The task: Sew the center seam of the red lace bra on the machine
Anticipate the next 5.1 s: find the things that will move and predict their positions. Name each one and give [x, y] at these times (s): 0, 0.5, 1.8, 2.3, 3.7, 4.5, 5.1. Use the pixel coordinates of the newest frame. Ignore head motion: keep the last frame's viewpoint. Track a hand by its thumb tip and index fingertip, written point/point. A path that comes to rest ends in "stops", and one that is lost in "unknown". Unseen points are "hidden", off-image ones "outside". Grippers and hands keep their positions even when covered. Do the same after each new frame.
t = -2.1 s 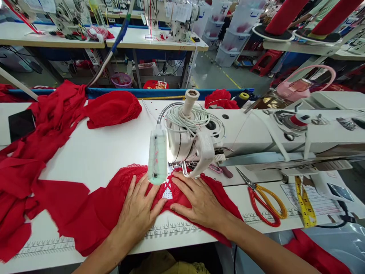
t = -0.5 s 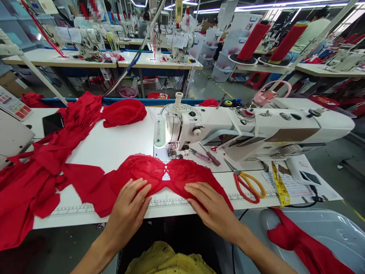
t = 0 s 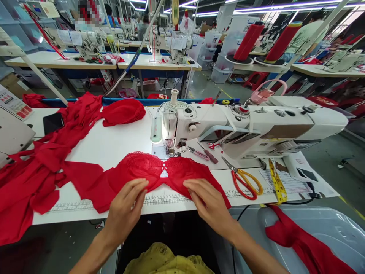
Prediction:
left hand: [144, 190]/[151, 182] [161, 180]/[162, 165] [161, 180]/[163, 164] [161, 181]/[162, 164] [152, 175]/[159, 172] [149, 176]/[161, 171] [151, 177]/[164, 172]
right hand: [192, 189]/[180, 184] [167, 183]/[165, 163] [168, 185]/[166, 163] [168, 185]/[166, 164] [168, 184]/[163, 174] [168, 183]/[161, 171] [168, 183]/[166, 167]

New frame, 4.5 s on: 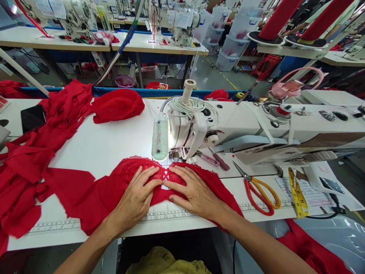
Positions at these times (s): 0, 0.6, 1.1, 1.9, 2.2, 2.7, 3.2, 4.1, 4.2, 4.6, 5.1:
left hand: [148, 188]/[164, 182] [151, 188]/[166, 183] [153, 187]/[169, 181] [158, 186]/[163, 173] [159, 186]/[162, 173] [159, 187]/[162, 172] [160, 187]/[162, 172] [160, 187]/[162, 174] [159, 187]/[163, 173] [159, 186]/[166, 172] [159, 181]/[165, 171]
right hand: [171, 196]/[163, 181] [171, 197]/[169, 177] [171, 197]/[169, 179] [172, 197]/[170, 174] [172, 197]/[170, 175] stops

